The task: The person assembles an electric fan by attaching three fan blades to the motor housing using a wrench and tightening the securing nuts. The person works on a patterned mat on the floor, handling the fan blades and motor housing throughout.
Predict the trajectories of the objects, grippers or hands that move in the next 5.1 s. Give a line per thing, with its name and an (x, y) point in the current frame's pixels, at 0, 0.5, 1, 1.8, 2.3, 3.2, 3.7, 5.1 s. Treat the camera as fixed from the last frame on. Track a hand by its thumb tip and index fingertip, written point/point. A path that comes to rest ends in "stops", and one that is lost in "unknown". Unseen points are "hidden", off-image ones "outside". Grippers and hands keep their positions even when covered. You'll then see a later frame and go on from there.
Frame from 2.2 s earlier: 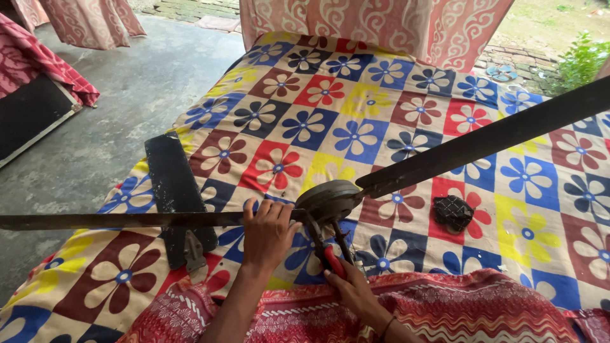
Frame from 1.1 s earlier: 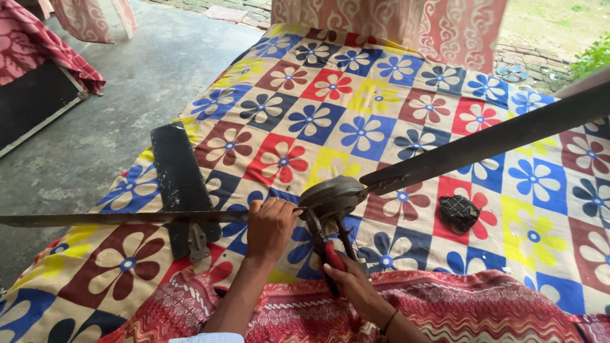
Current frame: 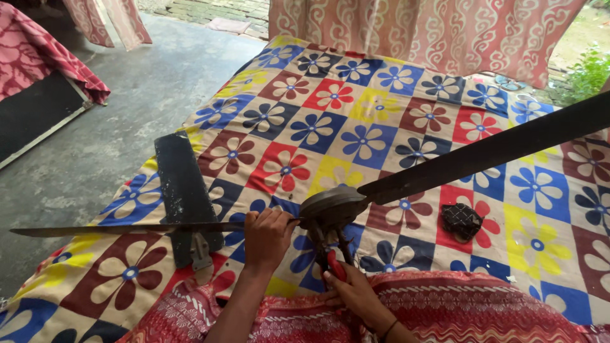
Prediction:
red-handled pliers: (329, 259) (326, 261) (324, 264) (332, 264) (329, 262) (328, 275) (325, 266) (327, 269)
right hand: (327, 273)/(326, 269) (322, 270)/(322, 272) (321, 266)/(319, 278) (326, 272)/(331, 276) (324, 271)/(330, 266) (327, 279)/(324, 282) (326, 272)/(328, 265) (326, 283)/(332, 265)

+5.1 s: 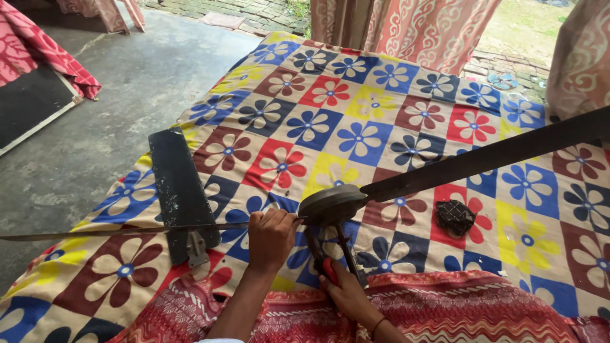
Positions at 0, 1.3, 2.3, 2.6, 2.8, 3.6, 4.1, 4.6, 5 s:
red-handled pliers: (323, 264) (320, 261) (322, 261) (322, 258) (320, 259) (315, 260) (314, 267) (308, 274) (301, 282)
right hand: (322, 277)/(328, 260) (310, 267)/(315, 259) (328, 279)/(322, 252) (327, 279)/(320, 257) (322, 278)/(320, 251) (312, 266)/(307, 268) (316, 260)/(301, 263) (307, 290)/(311, 279) (348, 237)/(350, 239)

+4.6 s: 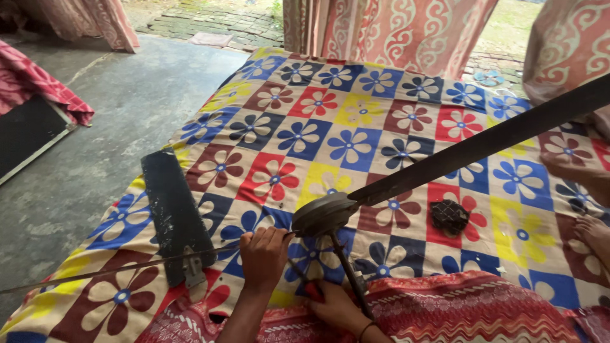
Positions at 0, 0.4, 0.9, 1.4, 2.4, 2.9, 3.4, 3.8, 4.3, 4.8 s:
ceiling fan motor with two blades and downrod: (325, 214) (327, 214) (321, 214) (331, 225) (341, 205) (346, 211) (331, 207) (339, 195) (334, 190) (334, 190)
separate black fan blade: (176, 215) (176, 215) (176, 215) (176, 215) (176, 215) (176, 215) (176, 215) (176, 215) (184, 214) (210, 208)
left hand: (293, 234)/(285, 234) (294, 233)/(286, 231) (283, 223)/(273, 224) (294, 208)/(288, 187) (297, 252)/(292, 246) (301, 253)/(296, 248) (273, 230)/(271, 229) (261, 222)/(251, 217) (193, 239)/(151, 255) (244, 223)/(244, 234)
right hand: (308, 304)/(311, 292) (345, 247)/(348, 249) (330, 262)/(338, 269) (340, 245)/(342, 258) (372, 189)/(343, 198) (373, 220)/(366, 234) (352, 226)/(346, 232) (363, 210)/(358, 212) (344, 228)/(350, 211) (338, 275)/(337, 270)

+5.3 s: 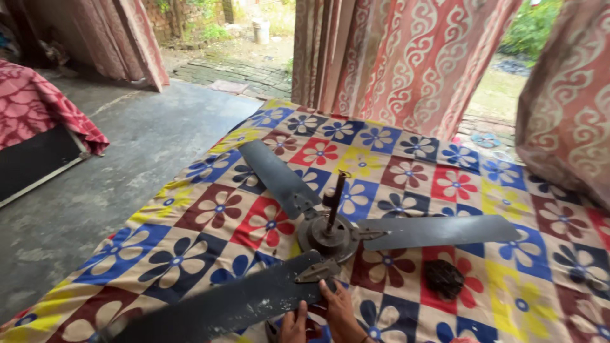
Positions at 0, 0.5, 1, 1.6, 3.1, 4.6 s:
separate black fan blade: (229, 305) (231, 303) (230, 308) (253, 288) (229, 302) (264, 287)
red-handled pliers: (273, 333) (273, 333) (273, 333) (273, 333) (273, 333) (369, 312)
left hand: (306, 299)/(311, 301) (295, 304)/(274, 249) (288, 320)/(276, 259) (290, 315)/(277, 258) (283, 309)/(272, 255) (282, 244)/(277, 243)
right hand: (323, 280)/(319, 279) (313, 268)/(314, 269) (381, 227)/(379, 229) (427, 235)/(422, 236) (311, 322)/(319, 313) (348, 283)/(348, 284)

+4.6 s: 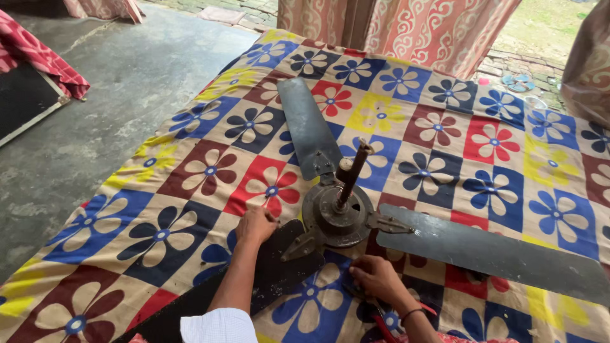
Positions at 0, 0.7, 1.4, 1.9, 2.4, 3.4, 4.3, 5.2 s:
ceiling fan motor with two blades and downrod: (338, 212) (338, 213) (341, 214) (337, 212) (339, 223) (347, 239) stops
separate black fan blade: (224, 291) (224, 291) (224, 291) (224, 291) (224, 291) (192, 309) (196, 315) (196, 315)
red-handled pliers: (378, 313) (390, 321) stops
left hand: (277, 221)/(271, 219) (273, 193)/(267, 189) (269, 200)/(267, 193) (243, 189)/(242, 189) (313, 293)/(281, 260) (288, 295)/(280, 263) (293, 284)/(310, 296) (302, 294)/(308, 303)
right hand: (353, 269)/(353, 269) (362, 245)/(358, 261) (361, 232)/(350, 238) (358, 229)/(345, 234) (355, 239)/(347, 250) (352, 280)/(350, 276) (304, 323)/(302, 320) (316, 300)/(319, 290)

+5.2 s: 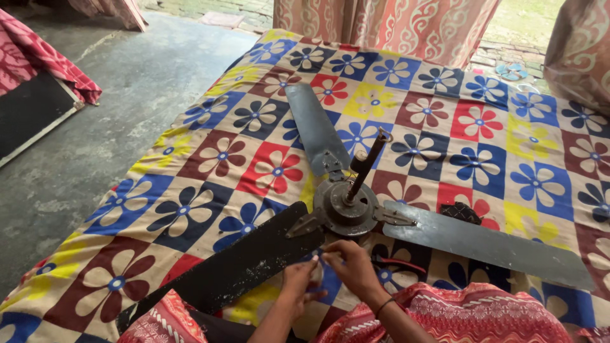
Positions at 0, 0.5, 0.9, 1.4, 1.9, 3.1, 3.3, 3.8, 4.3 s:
ceiling fan motor with two blades and downrod: (347, 206) (347, 206) (348, 211) (344, 202) (343, 203) (342, 196) stops
separate black fan blade: (227, 270) (225, 271) (228, 255) (224, 262) (227, 262) (225, 251) (224, 251) (211, 257) (204, 255)
left hand: (314, 255)/(320, 264) (281, 249)/(283, 268) (289, 248)/(287, 272) (284, 247)/(283, 271) (286, 253)/(290, 273) (295, 213)/(273, 208) (286, 212)/(259, 216) (286, 211)/(258, 226) (287, 210)/(257, 222)
right hand: (327, 256)/(329, 250) (356, 246)/(356, 248) (355, 242)/(352, 243) (345, 233)/(348, 238) (343, 242)/(346, 243) (335, 217)/(332, 211) stops

